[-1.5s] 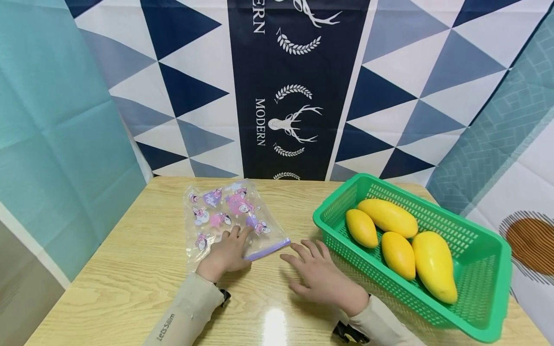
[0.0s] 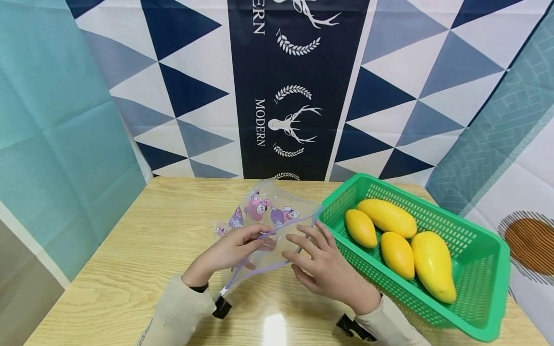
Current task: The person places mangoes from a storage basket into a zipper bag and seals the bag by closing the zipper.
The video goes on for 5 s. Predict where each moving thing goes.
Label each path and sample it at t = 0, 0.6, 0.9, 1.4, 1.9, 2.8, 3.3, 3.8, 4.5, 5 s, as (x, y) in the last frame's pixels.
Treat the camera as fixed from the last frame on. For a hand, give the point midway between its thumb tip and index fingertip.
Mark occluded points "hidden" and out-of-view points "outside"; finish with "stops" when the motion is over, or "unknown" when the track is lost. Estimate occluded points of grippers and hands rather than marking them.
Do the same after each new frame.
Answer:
clear zipper bag with purple trim and cartoon prints: (266, 235) (273, 244) (269, 240) (261, 240) (264, 239) (264, 241) (264, 243) (265, 242) (266, 245) (270, 246)
left hand: (279, 237) (277, 230) (265, 219) (245, 210) (252, 214) (257, 217) (258, 218) (259, 218) (264, 218) (268, 220)
right hand: (297, 260) (310, 257) (313, 255) (319, 255) (316, 254) (335, 242) (366, 222) (375, 210) (374, 223) (366, 227)

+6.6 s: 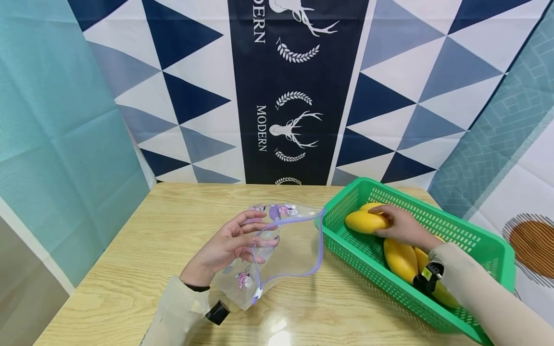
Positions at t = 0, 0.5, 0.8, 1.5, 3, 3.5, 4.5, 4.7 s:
small orange-yellow mango: (367, 222) (367, 220) (367, 220) (371, 217) (376, 194) (376, 195) (357, 211) (353, 214)
right hand: (381, 222) (380, 217) (380, 218) (386, 213) (400, 192) (400, 193) (388, 210) (384, 213)

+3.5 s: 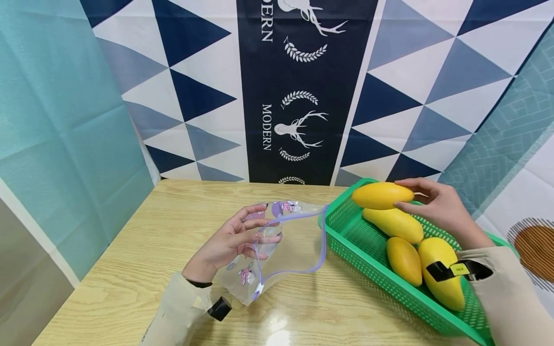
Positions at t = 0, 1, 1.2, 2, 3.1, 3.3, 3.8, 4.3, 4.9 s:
small orange-yellow mango: (383, 196) (364, 211) (361, 214) (354, 225) (310, 245) (306, 250) (295, 259) (262, 261) (260, 260)
right hand: (406, 194) (394, 211) (389, 214) (383, 226) (331, 246) (325, 252) (313, 260) (314, 255) (316, 253)

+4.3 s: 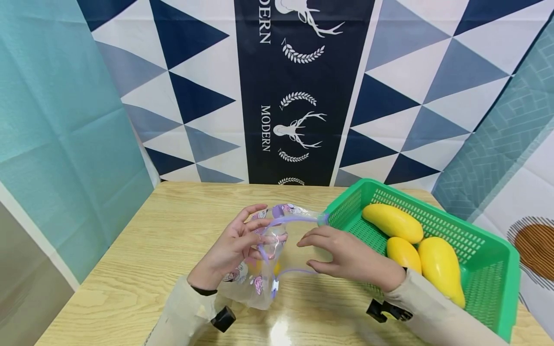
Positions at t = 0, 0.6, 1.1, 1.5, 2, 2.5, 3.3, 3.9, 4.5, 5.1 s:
long yellow mango: (394, 222) (394, 222) (394, 222) (394, 222) (394, 222) (394, 222) (390, 222) (386, 220) (383, 219) (384, 213)
right hand: (313, 255) (315, 253) (337, 235) (354, 218) (372, 211) (390, 210) (405, 216) (408, 223) (404, 222) (404, 212)

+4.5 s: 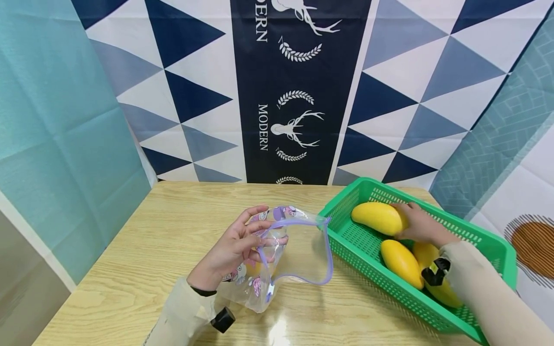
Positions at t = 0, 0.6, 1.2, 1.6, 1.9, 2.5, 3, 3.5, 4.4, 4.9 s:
long yellow mango: (381, 218) (381, 212) (379, 210) (378, 210) (379, 207) (382, 201) (384, 197) (380, 193) (377, 191) (364, 195)
right hand: (402, 221) (402, 211) (402, 205) (401, 206) (402, 204) (408, 198) (411, 195) (411, 192) (413, 191) (404, 194)

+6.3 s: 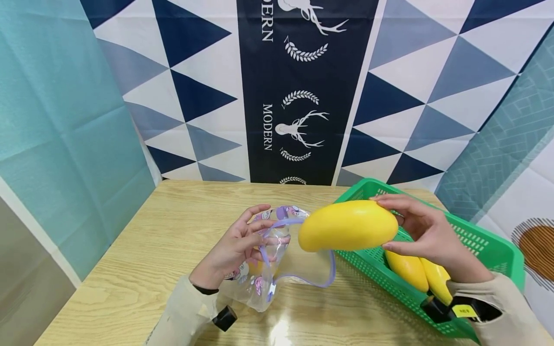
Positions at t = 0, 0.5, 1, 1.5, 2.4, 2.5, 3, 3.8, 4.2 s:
long yellow mango: (348, 226) (334, 239) (321, 244) (307, 246) (291, 248) (290, 248) (293, 256) stops
right hand: (391, 225) (373, 237) (357, 245) (339, 248) (324, 249) (325, 249) (326, 252) (344, 251) (366, 239)

